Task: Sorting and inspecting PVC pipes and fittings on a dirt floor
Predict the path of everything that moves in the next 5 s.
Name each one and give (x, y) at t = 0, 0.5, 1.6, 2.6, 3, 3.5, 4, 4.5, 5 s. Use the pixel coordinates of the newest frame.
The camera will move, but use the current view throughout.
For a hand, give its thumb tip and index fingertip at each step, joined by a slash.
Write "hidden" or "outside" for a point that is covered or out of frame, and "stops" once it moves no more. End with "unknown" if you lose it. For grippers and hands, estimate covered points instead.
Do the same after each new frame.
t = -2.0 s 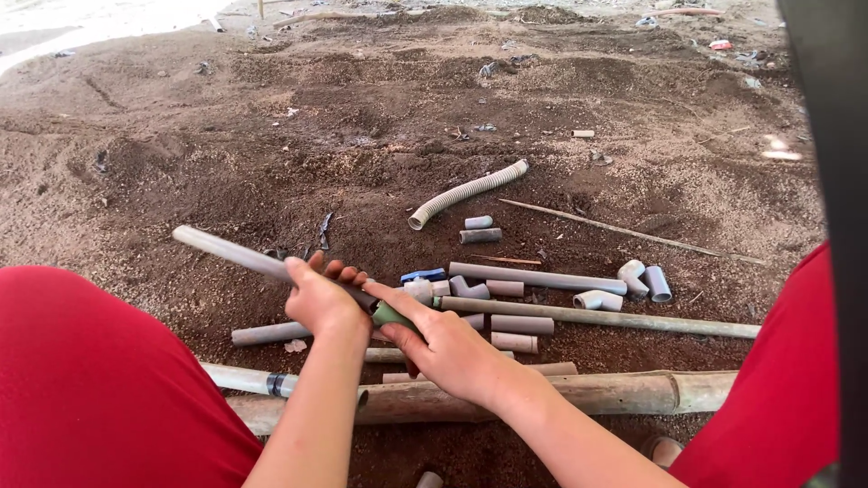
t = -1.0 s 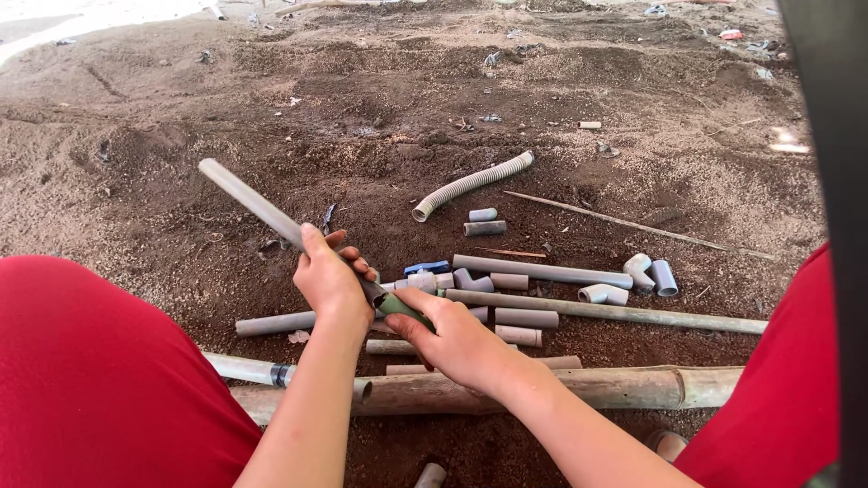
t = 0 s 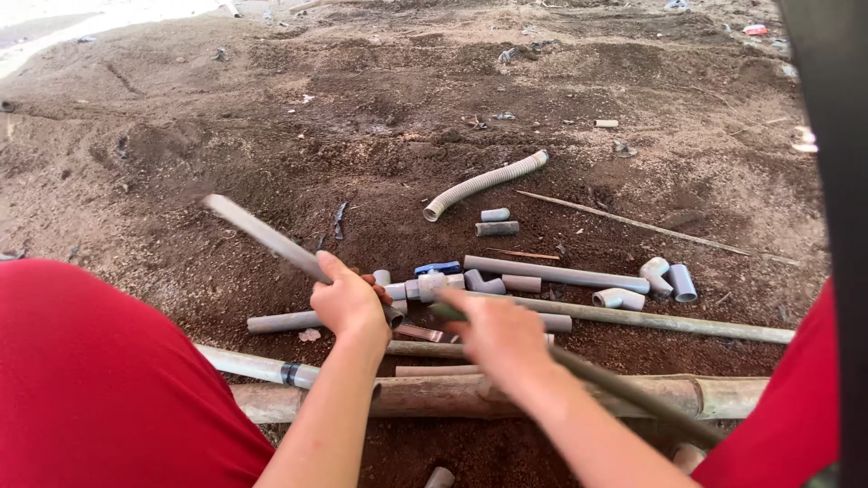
short straight gray PVC pipe: (301, 259) (434, 272) (473, 258) stops
green pipe: (610, 384) (667, 403) stops
long jointed gray PVC pipe: (233, 362) (80, 340) outside (96, 310) (163, 305) (201, 308) (256, 293) (376, 296) (524, 313)
left hand: (314, 255)/(345, 272) (340, 313)/(302, 332) (327, 327)/(310, 341) (383, 292)/(377, 331) (449, 292)/(458, 312) (429, 291)/(434, 298) (387, 276)/(379, 275) (350, 263)/(334, 291) (358, 269)/(367, 279)
right hand: (450, 322)/(433, 296) (484, 322)/(488, 295) (373, 322)/(375, 346) (492, 357)/(484, 336) (485, 343)/(466, 306) (491, 322)/(467, 297) (527, 312)/(498, 279) (544, 314)/(520, 291) (547, 331)/(536, 310)

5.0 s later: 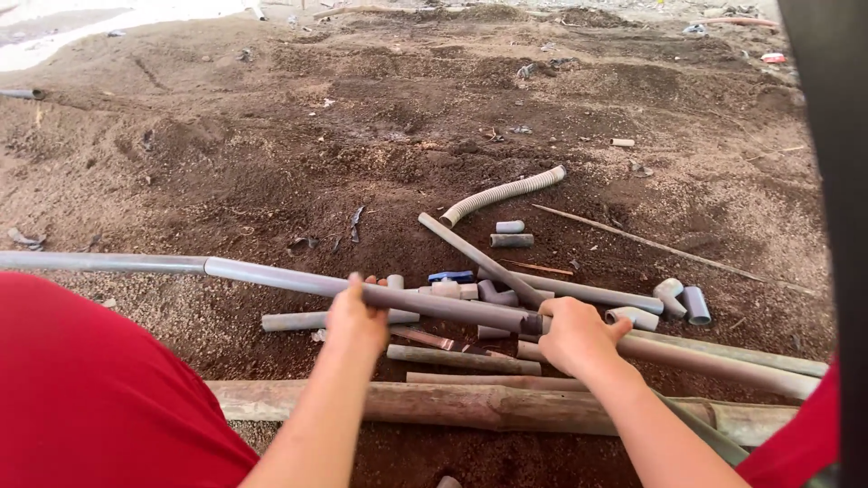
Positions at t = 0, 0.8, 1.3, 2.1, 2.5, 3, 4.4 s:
long jointed gray PVC pipe: (533, 324) (628, 364) (607, 365) (555, 355) (551, 350) (506, 347) (566, 359)
left hand: (362, 267)/(371, 279) (359, 301)/(348, 318) (332, 314)/(338, 324) (50, 161)/(55, 134) unknown
right hand: (549, 342)/(539, 320) (531, 364)/(518, 365) (507, 359)/(509, 354) (489, 367)/(482, 355) (455, 361)/(482, 353) (469, 361)/(463, 329) (460, 359)/(475, 343)

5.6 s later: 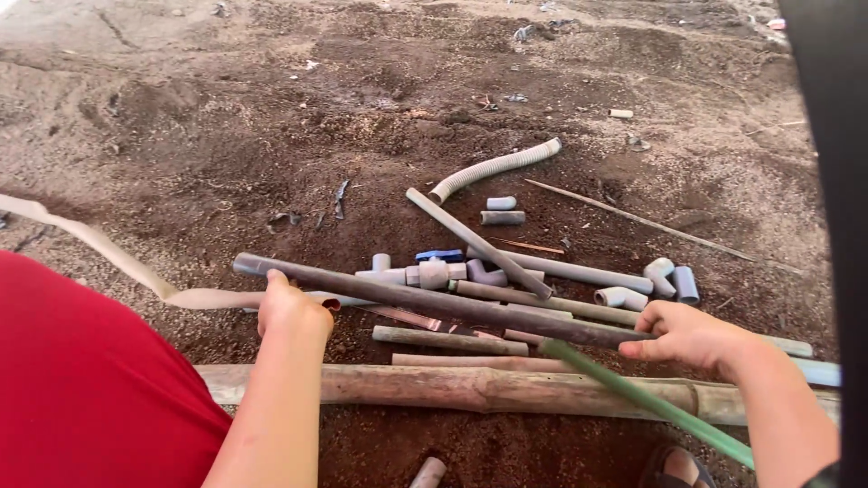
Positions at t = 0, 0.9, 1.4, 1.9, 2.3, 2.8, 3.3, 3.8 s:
long jointed gray PVC pipe: (597, 335) (510, 361) (474, 320) (500, 363) (520, 373) (514, 371) (510, 376) (508, 352)
long kinked pale pipe: (129, 264) (145, 261) (142, 258) (114, 265) (135, 243) (139, 247) (141, 248) (147, 239)
left hand: (275, 278)/(286, 290) (310, 261)/(309, 289) (337, 284)/(364, 308) (243, 290)/(294, 287) (250, 273)/(279, 266) (255, 274)/(292, 267) (265, 255)/(288, 260) (325, 235)/(338, 243)
right hand: (621, 349)/(640, 341) (492, 389)/(530, 380) (441, 321)/(442, 301) (469, 347)/(469, 354) (513, 389)/(506, 401) (473, 352)/(504, 402) (470, 359)/(503, 409) (468, 316)/(487, 324)

